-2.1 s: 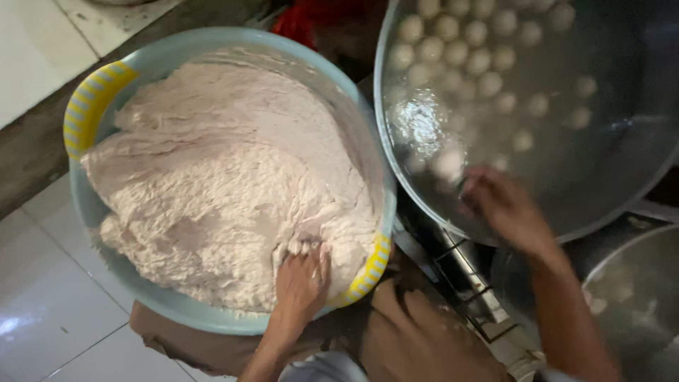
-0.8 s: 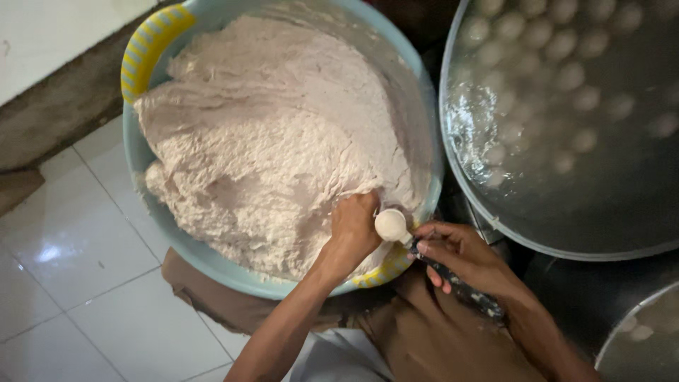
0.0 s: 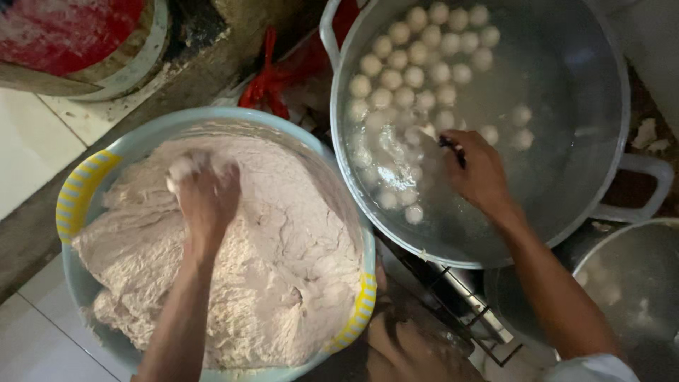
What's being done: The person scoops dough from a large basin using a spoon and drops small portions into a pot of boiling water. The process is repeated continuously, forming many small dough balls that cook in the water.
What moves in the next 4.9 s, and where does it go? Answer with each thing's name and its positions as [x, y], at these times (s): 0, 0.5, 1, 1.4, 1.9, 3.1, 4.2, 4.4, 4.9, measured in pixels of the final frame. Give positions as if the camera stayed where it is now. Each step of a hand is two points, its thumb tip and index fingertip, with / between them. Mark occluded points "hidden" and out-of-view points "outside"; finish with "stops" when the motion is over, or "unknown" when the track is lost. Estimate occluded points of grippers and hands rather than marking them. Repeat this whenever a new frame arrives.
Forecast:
small scoop spoon with black handle: [452, 147] [440, 178] [343, 272] [359, 283] [366, 302] [349, 274] [451, 160] [407, 215] [360, 272]
pale dough ball: hidden hidden hidden [326, 266] [329, 280] hidden hidden hidden hidden
left hand: [237, 166]/[227, 171] [350, 272]/[348, 257] [326, 255]/[318, 257] [334, 271]/[327, 264] [331, 270]/[316, 262] [336, 264]/[332, 255] [312, 280]/[310, 272] [322, 264]/[324, 256] [335, 263]/[332, 253]
right hand: [448, 151]/[446, 134] [431, 186]/[430, 163] [340, 281]/[337, 258] [352, 284]/[347, 272] [358, 291]/[350, 288] [349, 282]/[347, 264] [445, 166]/[443, 149] [403, 222]/[399, 202] [356, 279]/[351, 263]

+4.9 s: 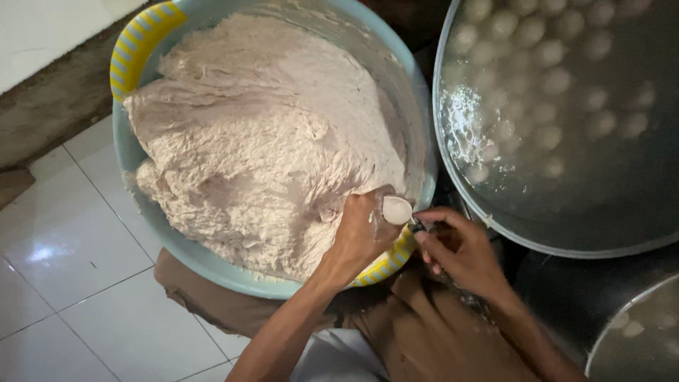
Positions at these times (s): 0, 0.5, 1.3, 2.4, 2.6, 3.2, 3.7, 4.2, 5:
small scoop spoon with black handle: [423, 233] [431, 247] [530, 145] [423, 256] [458, 208] [552, 119] [416, 229] [426, 255] [461, 188]
pale dough ball: hidden hidden hidden [390, 220] [437, 175] hidden hidden hidden hidden
left hand: [404, 217]/[402, 206] [378, 227]/[368, 204] [364, 214]/[369, 206] [384, 227]/[376, 206] [370, 222]/[363, 204] [362, 221]/[367, 198] [404, 215]/[401, 206] [383, 226]/[376, 206] [369, 209]/[372, 198]
right hand: [419, 239]/[415, 221] [431, 231]/[421, 222] [519, 155]/[527, 130] [419, 243]/[408, 238] [465, 199]/[454, 196] [535, 125]/[545, 101] [412, 237]/[411, 219] [422, 241]/[411, 234] [452, 195]/[459, 170]

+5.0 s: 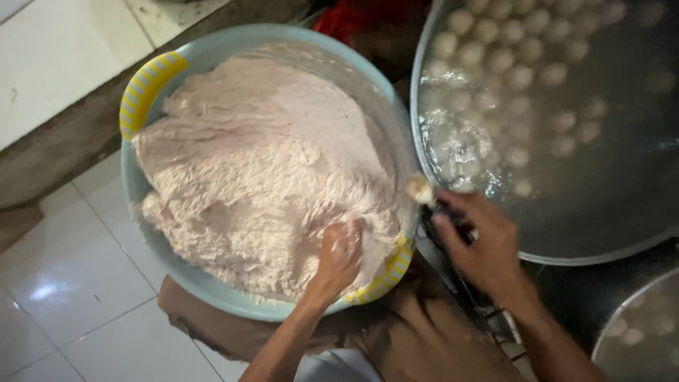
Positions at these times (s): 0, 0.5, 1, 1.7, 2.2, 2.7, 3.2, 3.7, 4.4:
small scoop spoon with black handle: [445, 210] [409, 258] [408, 281] [495, 134] [403, 248] [411, 268] [513, 147] [491, 162] [401, 247]
pale dough ball: hidden [380, 237] [371, 251] hidden hidden hidden hidden hidden hidden
left hand: [361, 233]/[364, 221] [394, 235]/[383, 231] [373, 257]/[361, 239] [351, 253]/[345, 245] [384, 234]/[381, 218] [381, 244]/[372, 223] [330, 190]/[323, 181] [361, 214]/[354, 207] [384, 228]/[378, 221]
right hand: [437, 217]/[441, 193] [405, 262]/[403, 245] [399, 266]/[388, 265] [490, 140]/[490, 120] [398, 251]/[401, 230] [400, 253]/[392, 250] [497, 151]/[497, 138] [483, 166]/[486, 143] [398, 253]/[397, 236]

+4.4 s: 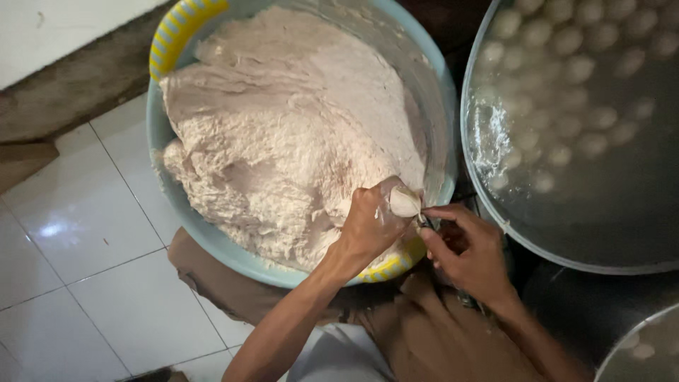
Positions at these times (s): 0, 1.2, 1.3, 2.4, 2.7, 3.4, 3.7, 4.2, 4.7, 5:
small scoop spoon with black handle: [430, 228] [463, 202] [449, 211] [508, 181] [597, 101] [426, 217] [433, 232] [449, 240] [581, 118] [560, 151]
pale dough ball: hidden hidden hidden [493, 149] [571, 77] hidden hidden hidden hidden hidden
left hand: [416, 206]/[410, 199] [386, 198]/[388, 180] [394, 197]/[392, 186] [363, 213]/[357, 201] [365, 212]/[354, 210] [414, 194]/[404, 187] [410, 212]/[408, 197] [385, 210]/[377, 198] [368, 223]/[360, 212] [370, 204]/[370, 194]
right hand: [426, 235]/[427, 217] [458, 210]/[465, 186] [443, 221]/[450, 195] [513, 175]/[498, 172] [590, 109]/[598, 90] [419, 224]/[425, 201] [427, 226]/[421, 217] [452, 220]/[441, 213] [578, 127]/[585, 102] [546, 161]/[556, 134]

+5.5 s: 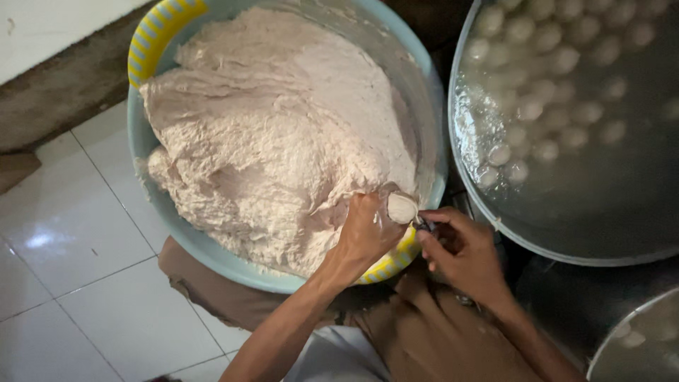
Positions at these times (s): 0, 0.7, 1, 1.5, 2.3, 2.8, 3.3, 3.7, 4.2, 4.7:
small scoop spoon with black handle: [428, 227] [411, 238] [614, 103] [447, 207] [430, 246] [598, 104] [493, 171] [428, 218] [432, 238] [449, 230]
pale dough ball: hidden hidden hidden hidden hidden hidden hidden hidden [401, 201] [416, 191]
left hand: [406, 213]/[408, 199] [368, 196]/[374, 185] [373, 219]/[363, 212] [385, 197]/[385, 185] [397, 220]/[387, 200] [297, 136]/[288, 129] [383, 193]/[380, 183] [406, 191]/[400, 195] [404, 212]/[404, 196] [379, 199]/[372, 184]
right hand: [420, 236]/[421, 218] [415, 242]/[416, 224] [603, 111]/[611, 95] [441, 213]/[449, 188] [420, 232]/[412, 225] [589, 113]/[597, 93] [486, 182]/[493, 155] [420, 226]/[428, 200] [425, 227]/[416, 218] [448, 215]/[438, 209]

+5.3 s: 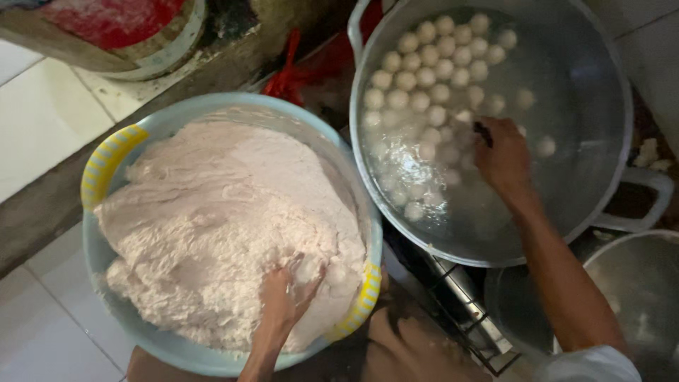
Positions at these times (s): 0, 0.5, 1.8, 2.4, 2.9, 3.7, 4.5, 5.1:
small scoop spoon with black handle: [481, 129] [361, 258] [443, 179] [401, 222] [374, 270] [380, 292] [388, 239] [378, 281]
pale dough ball: hidden [326, 250] [421, 161] hidden hidden hidden hidden hidden
left hand: [315, 266]/[300, 252] [339, 248]/[331, 239] [304, 265]/[299, 265] [322, 267]/[321, 238] [350, 259]/[349, 246] [328, 260]/[319, 251] [335, 257]/[335, 246] [349, 269]/[340, 257]
right hand: [482, 134]/[484, 121] [357, 267]/[357, 243] [437, 183]/[435, 172] [398, 234]/[396, 209] [372, 274]/[366, 260] [372, 280]/[363, 274] [385, 249]/[387, 226] [367, 275]/[361, 265]

